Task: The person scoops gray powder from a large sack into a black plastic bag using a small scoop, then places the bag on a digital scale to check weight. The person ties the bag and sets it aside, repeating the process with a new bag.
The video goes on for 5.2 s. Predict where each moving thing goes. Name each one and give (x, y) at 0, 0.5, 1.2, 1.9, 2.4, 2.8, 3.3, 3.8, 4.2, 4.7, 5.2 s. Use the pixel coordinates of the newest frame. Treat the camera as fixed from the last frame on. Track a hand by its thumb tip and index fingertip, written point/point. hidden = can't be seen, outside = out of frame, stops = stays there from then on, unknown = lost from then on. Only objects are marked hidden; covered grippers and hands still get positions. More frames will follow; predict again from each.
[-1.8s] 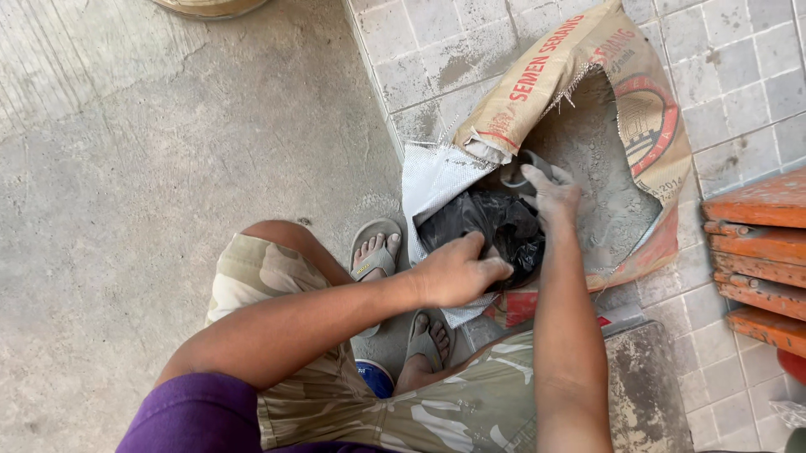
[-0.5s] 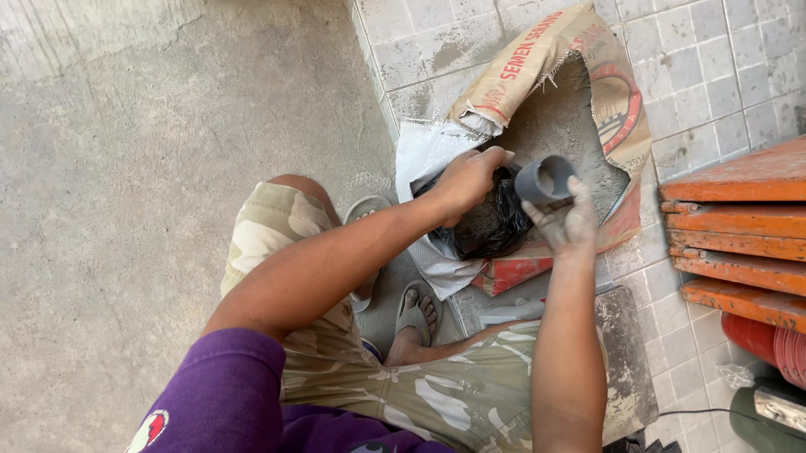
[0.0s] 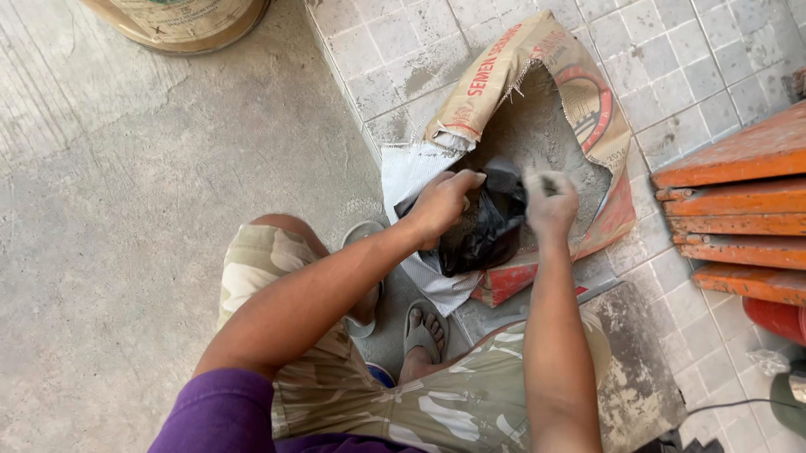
black plastic bag of gray powder: (476, 229) (496, 245) (515, 251) (767, 439) outside outside outside stops
left hand: (477, 173)/(467, 180) (513, 178)/(501, 186) (520, 188)/(513, 199) (804, 333)/(782, 340) outside (753, 429)/(749, 421) outside/(742, 398) outside/(742, 418) outside/(743, 420) outside/(742, 420) outside/(739, 419)
right hand: (530, 167)/(537, 172) (533, 222)/(534, 227) (558, 213)/(549, 214) (776, 386)/(739, 388) outside outside outside outside outside outside outside

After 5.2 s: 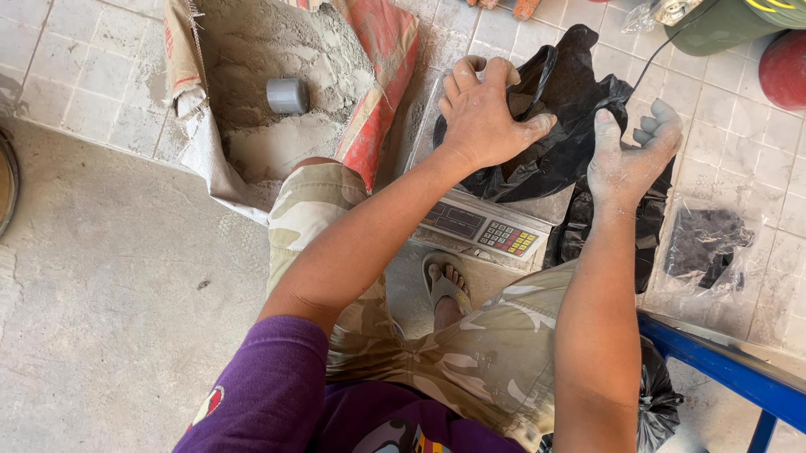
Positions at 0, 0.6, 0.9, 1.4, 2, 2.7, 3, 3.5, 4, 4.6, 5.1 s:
black plastic bag of gray powder: (539, 141) (539, 141) (539, 141) (539, 141) (539, 141) (539, 141) (539, 141) (539, 141) (539, 141) (547, 159) (522, 159)
left hand: (550, 123)/(511, 86) (551, 125)/(514, 89) (553, 125)/(516, 88) (551, 125)/(515, 88) (553, 123)/(517, 89) (552, 123)/(516, 87) (554, 123)/(518, 87) (554, 121)/(517, 86) (549, 109)/(528, 101) (555, 108)/(557, 99) (567, 115)/(577, 108)
right hand: (605, 116)/(654, 105) (607, 115)/(653, 107) (610, 118)/(657, 108) (618, 116)/(656, 109) (638, 111)/(643, 114) (646, 113)/(654, 114) (648, 112)/(656, 114) (630, 113)/(649, 112) (558, 122)/(640, 107) (642, 101)/(635, 108) (541, 138)/(547, 115)

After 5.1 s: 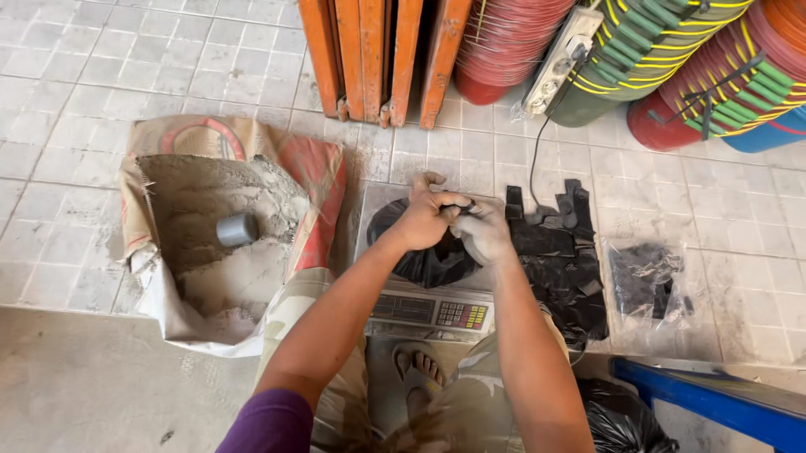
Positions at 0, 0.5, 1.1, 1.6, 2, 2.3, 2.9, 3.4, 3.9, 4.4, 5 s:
black plastic bag of gray powder: (428, 249) (429, 249) (418, 247) (428, 244) (427, 241) (428, 242) (429, 243) (423, 247) (419, 247) (417, 245) (410, 248)
left hand: (457, 206)/(464, 199) (456, 220)/(451, 204) (434, 194)/(445, 203) (424, 184)/(418, 192) (403, 188)/(402, 195) (388, 190)/(395, 196) (382, 187)/(388, 194) (452, 203)/(454, 205) (442, 193)/(448, 200) (387, 189)/(390, 197) (459, 209)/(468, 208)
right hand: (451, 224)/(450, 206) (466, 196)/(461, 196) (451, 204)/(440, 205) (450, 225)/(454, 220) (493, 242)/(482, 246) (496, 245)/(487, 262) (497, 254)/(491, 261) (453, 194)/(455, 198) (439, 226)/(437, 233) (441, 229)/(435, 233) (434, 236)/(429, 241)

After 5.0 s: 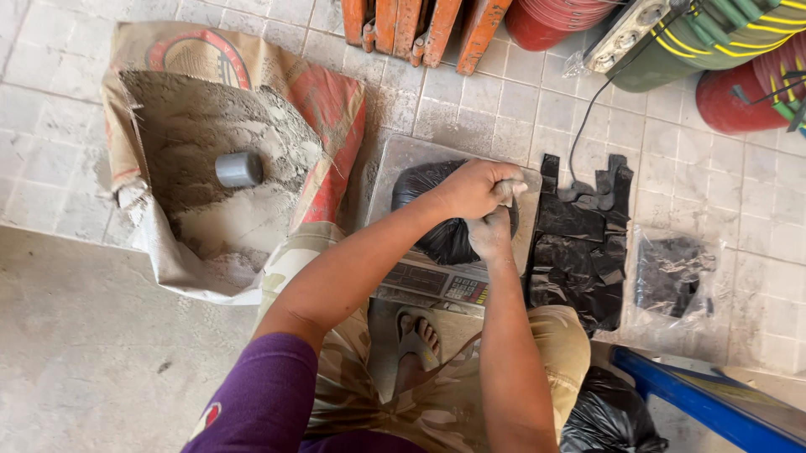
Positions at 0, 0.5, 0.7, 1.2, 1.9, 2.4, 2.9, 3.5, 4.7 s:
black plastic bag of gray powder: (447, 216) (451, 212) (449, 212) (458, 212) (469, 209) (474, 205) (468, 208) (557, 262) outside
left hand: (519, 184)/(529, 183) (484, 185)/(487, 187) (482, 184)/(487, 186) (488, 185)/(480, 185) (427, 148)/(421, 145) (454, 207)/(466, 187) (451, 199)/(463, 187) (557, 232)/(559, 235) outside
right hand: (472, 203)/(465, 207) (479, 204)/(473, 196) (466, 214)/(461, 213) (481, 195)/(478, 199) (521, 239)/(548, 215) (463, 214)/(470, 199) (464, 206)/(470, 201) (548, 241)/(561, 242) outside

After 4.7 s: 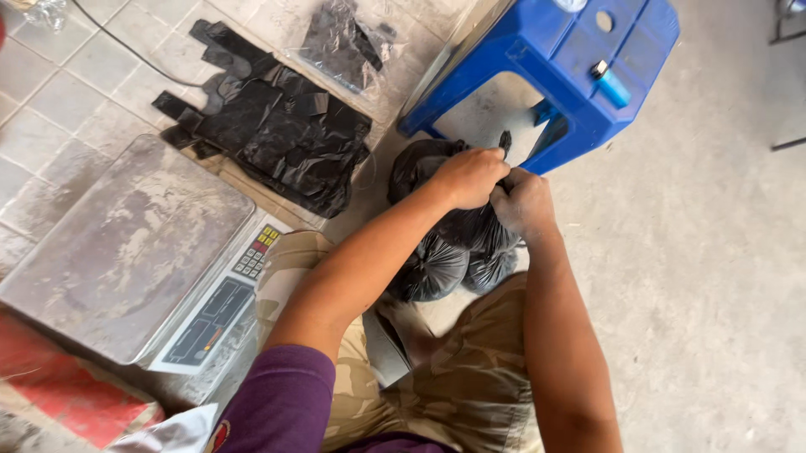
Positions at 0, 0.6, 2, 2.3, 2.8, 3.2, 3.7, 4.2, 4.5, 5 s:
black plastic bag of gray powder: (481, 216) (522, 246) (498, 265) (500, 255) (507, 232) (507, 232) (507, 232) hidden hidden hidden
left hand: (483, 178)/(491, 184) (550, 215)/(547, 223) (525, 235)/(516, 244) (500, 212)/(504, 214) (381, 185)/(391, 177) (291, 180)/(305, 175) (193, 223)/(191, 208) (81, 315)/(72, 292) outside outside
right hand: (500, 189)/(503, 193) (552, 225)/(552, 235) (511, 252)/(512, 254) (502, 221)/(516, 228) (410, 149)/(411, 148) (372, 113)/(375, 117) (217, 161)/(222, 158) (147, 205)/(135, 205) (77, 225)/(79, 219) outside

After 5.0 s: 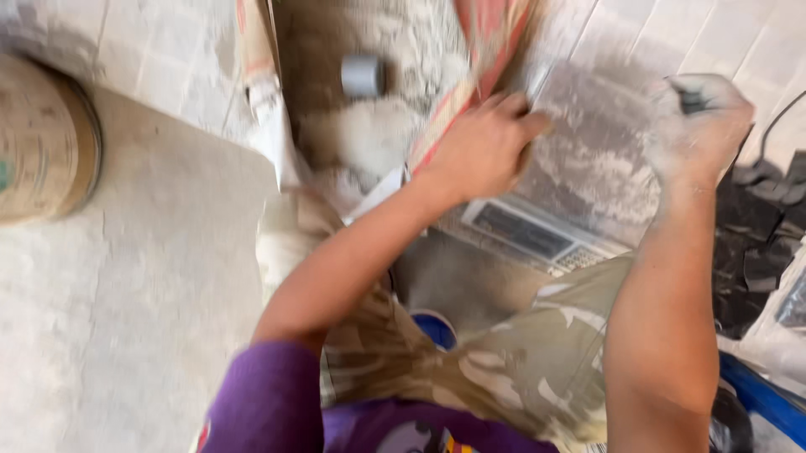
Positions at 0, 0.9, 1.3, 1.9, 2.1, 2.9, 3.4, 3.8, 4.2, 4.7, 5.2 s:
empty black plastic bag: (756, 252) (756, 252) (756, 252) (756, 252) (756, 252) (737, 260) outside outside (794, 160) (529, 79) (439, 73)
left hand: (523, 144)/(537, 131) (423, 100)/(423, 84) (570, 103)/(585, 84) (705, 244)/(720, 237) (697, 273)/(718, 263) (684, 289)/(719, 281) (798, 299)/outside outside (776, 134)/(748, 131) (503, 104)/(483, 108) (431, 75)/(428, 48)
right hand: (660, 78)/(666, 82) (450, 70)/(464, 55) (590, 125)/(603, 111) (709, 276)/(725, 271) (692, 278)/(709, 275) (696, 295)/(692, 295) outside outside outside (605, 9)/(604, 41) (468, 63)/(487, 64)

